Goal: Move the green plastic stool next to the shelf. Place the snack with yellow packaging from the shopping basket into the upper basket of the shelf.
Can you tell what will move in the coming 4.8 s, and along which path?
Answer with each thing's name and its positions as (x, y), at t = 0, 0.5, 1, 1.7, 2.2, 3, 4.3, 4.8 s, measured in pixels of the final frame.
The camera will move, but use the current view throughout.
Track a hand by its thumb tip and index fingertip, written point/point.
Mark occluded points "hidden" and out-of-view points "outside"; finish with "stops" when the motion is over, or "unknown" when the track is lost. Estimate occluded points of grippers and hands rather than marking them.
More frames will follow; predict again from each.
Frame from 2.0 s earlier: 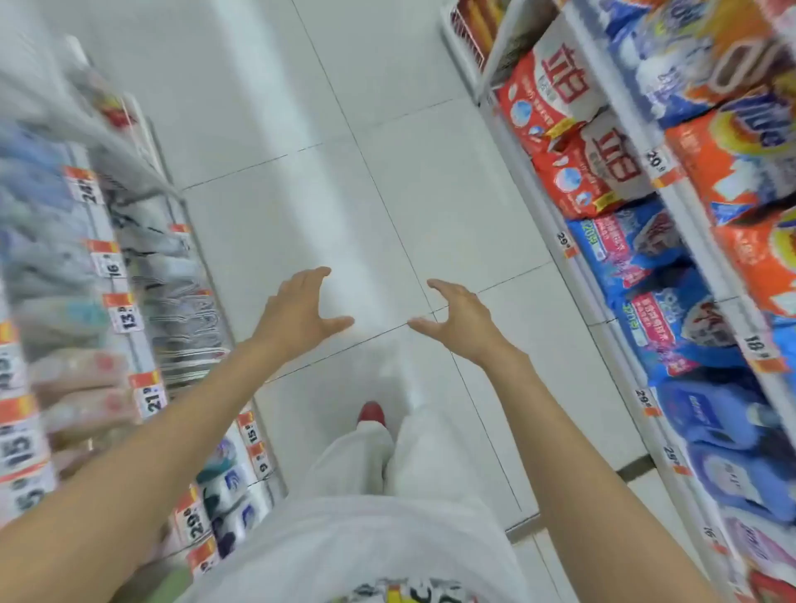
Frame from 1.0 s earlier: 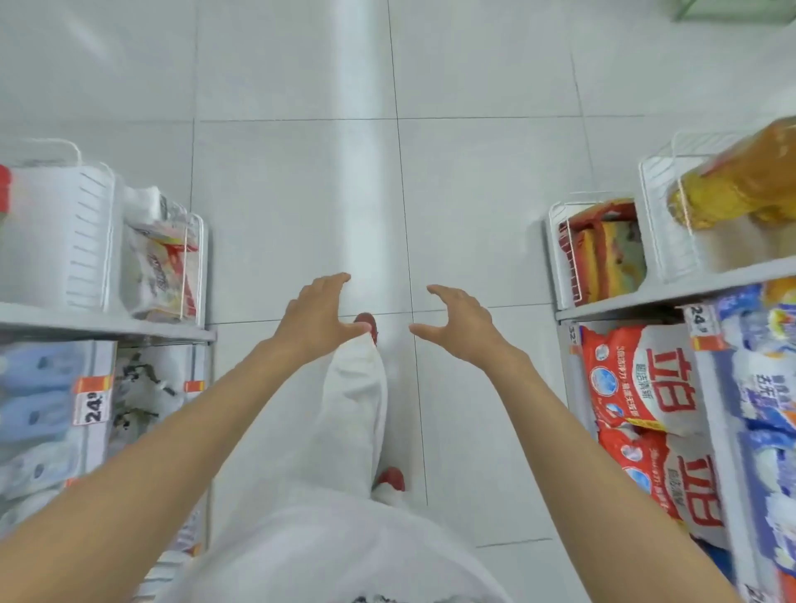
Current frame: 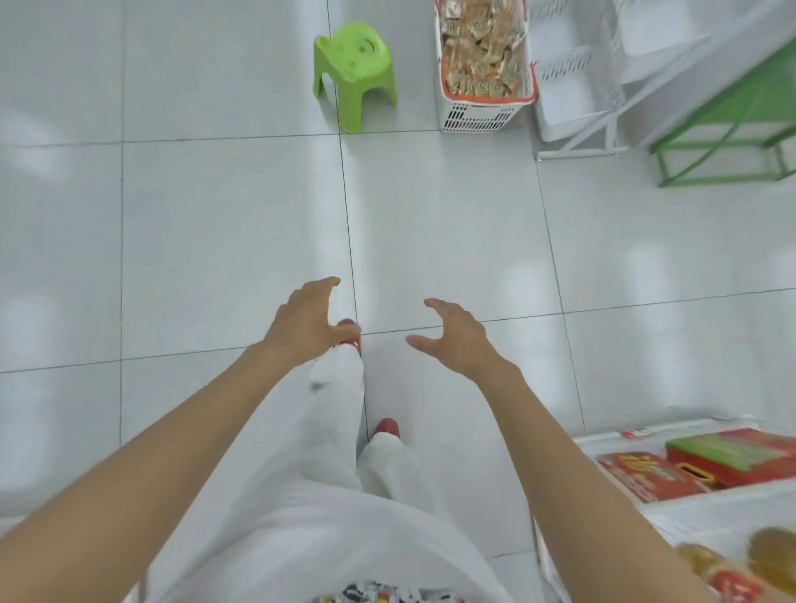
left hand: (358, 327)/(335, 278) (340, 59)/(322, 29) outside outside outside (478, 47)/(502, 41) (523, 10)/(522, 19) (520, 1)/(523, 12)
right hand: (408, 337)/(426, 300) (383, 82)/(402, 68) outside outside outside (477, 69)/(497, 76) (493, 50)/(499, 56) (521, 17)/(523, 18)

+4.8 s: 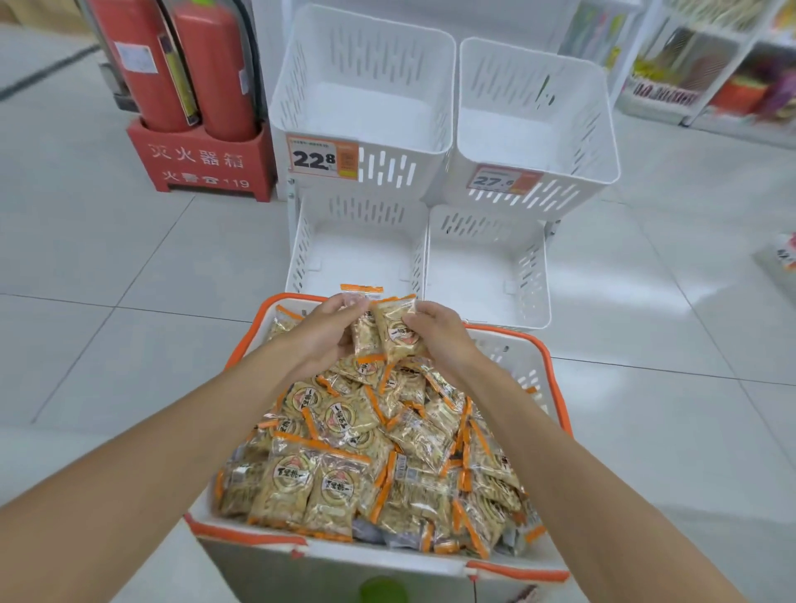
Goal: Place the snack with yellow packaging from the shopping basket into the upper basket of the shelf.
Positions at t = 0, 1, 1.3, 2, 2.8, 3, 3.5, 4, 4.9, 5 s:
bunch of yellow snack packets: (377, 327) (376, 337) (364, 321) (386, 258) (312, 129) stops
left hand: (376, 306)/(372, 306) (378, 334)/(345, 323) (367, 321)/(336, 304) (405, 283)/(390, 258) (331, 139)/(282, 76) (328, 145)/(277, 74) (330, 144)/(274, 72) (370, 288)/(349, 246) (320, 326)/(304, 313) (313, 321)/(298, 311)
right hand: (403, 316)/(399, 312) (435, 366)/(441, 351) (429, 309)/(453, 317) (379, 244)/(381, 237) (330, 149)/(325, 132) (317, 139)/(308, 143) (321, 129)/(319, 116) (399, 319)/(392, 311) (361, 424)/(356, 406) (369, 391)/(376, 387)

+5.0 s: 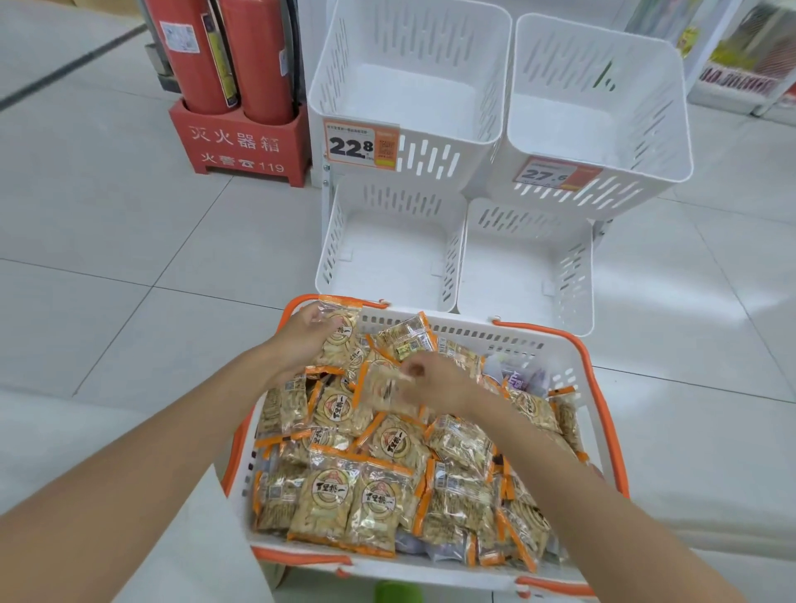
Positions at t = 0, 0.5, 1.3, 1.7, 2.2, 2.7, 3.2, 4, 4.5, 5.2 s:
bunch of yellow snack packets: (337, 333) (339, 322) (335, 322) (377, 264) (388, 73) (352, 107) (355, 115) (351, 110) (362, 100) (346, 112)
left hand: (343, 316)/(328, 304) (352, 331)/(329, 307) (346, 322)/(320, 298) (393, 300)/(388, 262) (398, 122)/(363, 11) (363, 144)/(318, 56) (366, 139)/(320, 53) (366, 141)/(319, 56) (372, 137)/(325, 48) (372, 136)/(325, 58)
right hand: (396, 393)/(404, 389) (379, 367)/(384, 350) (374, 365)/(387, 347) (374, 252)/(392, 207) (393, 76)/(400, 56) (351, 108)/(353, 109) (353, 110)/(361, 103) (360, 116)/(367, 102) (369, 110)/(361, 95) (362, 95)/(373, 84)

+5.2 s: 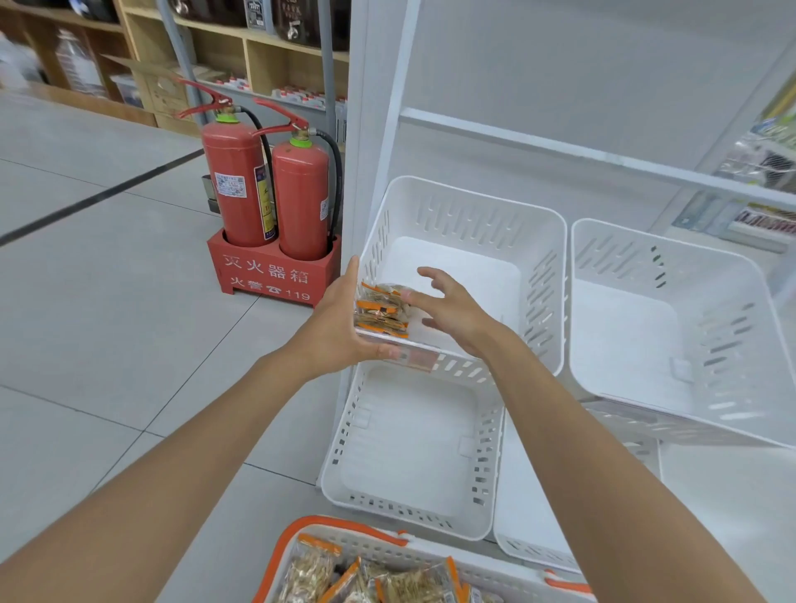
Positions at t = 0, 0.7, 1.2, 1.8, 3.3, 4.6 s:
bunch of yellow snack packets: hidden hidden outside outside (444, 596) (396, 274)
left hand: (410, 353)/(365, 254) outside/(365, 532) outside outside/(394, 564) outside/(412, 544) (381, 286)/(379, 260)
right hand: (401, 294)/(414, 273) outside outside/(472, 587) outside outside (406, 292)/(406, 260)

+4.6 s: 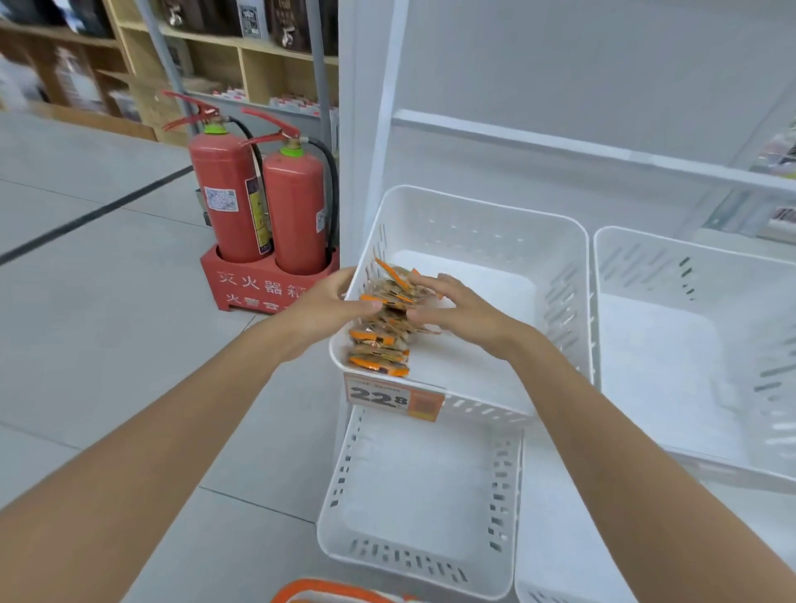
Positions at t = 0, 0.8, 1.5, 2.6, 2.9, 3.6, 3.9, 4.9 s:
bunch of yellow snack packets: hidden hidden hidden outside outside outside outside (415, 530)
left hand: (377, 310)/(375, 279) (393, 292)/(373, 259) (389, 327)/(373, 276) outside outside outside/(330, 595) outside/(276, 584) outside/(418, 493)
right hand: (406, 316)/(405, 278) (400, 286)/(401, 271) (401, 311)/(425, 266) outside outside outside outside (414, 556)/(422, 486)

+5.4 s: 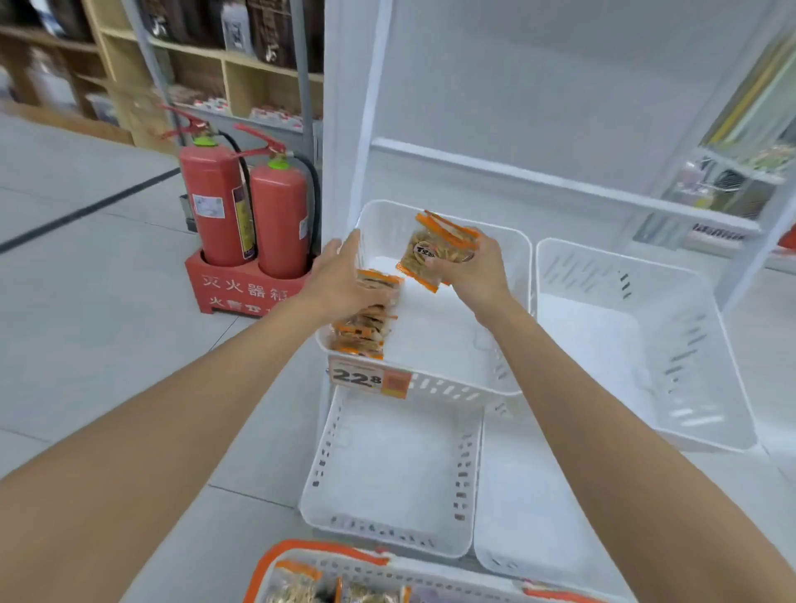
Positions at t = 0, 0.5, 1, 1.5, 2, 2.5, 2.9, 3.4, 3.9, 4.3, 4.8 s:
bunch of yellow snack packets: (437, 250) (381, 266) (380, 267) (387, 260) stops
left hand: (405, 296)/(365, 252) (382, 280)/(351, 232) (374, 288)/(344, 242) (393, 515)/(385, 486) outside outside outside/(365, 584) outside/(408, 592) outside/(368, 572) outside/(362, 575) outside/(363, 558)
right hand: (424, 268)/(439, 243) (391, 274)/(401, 254) (392, 272)/(410, 246) (438, 528)/(435, 503) outside outside outside outside outside outside outside/(460, 583)

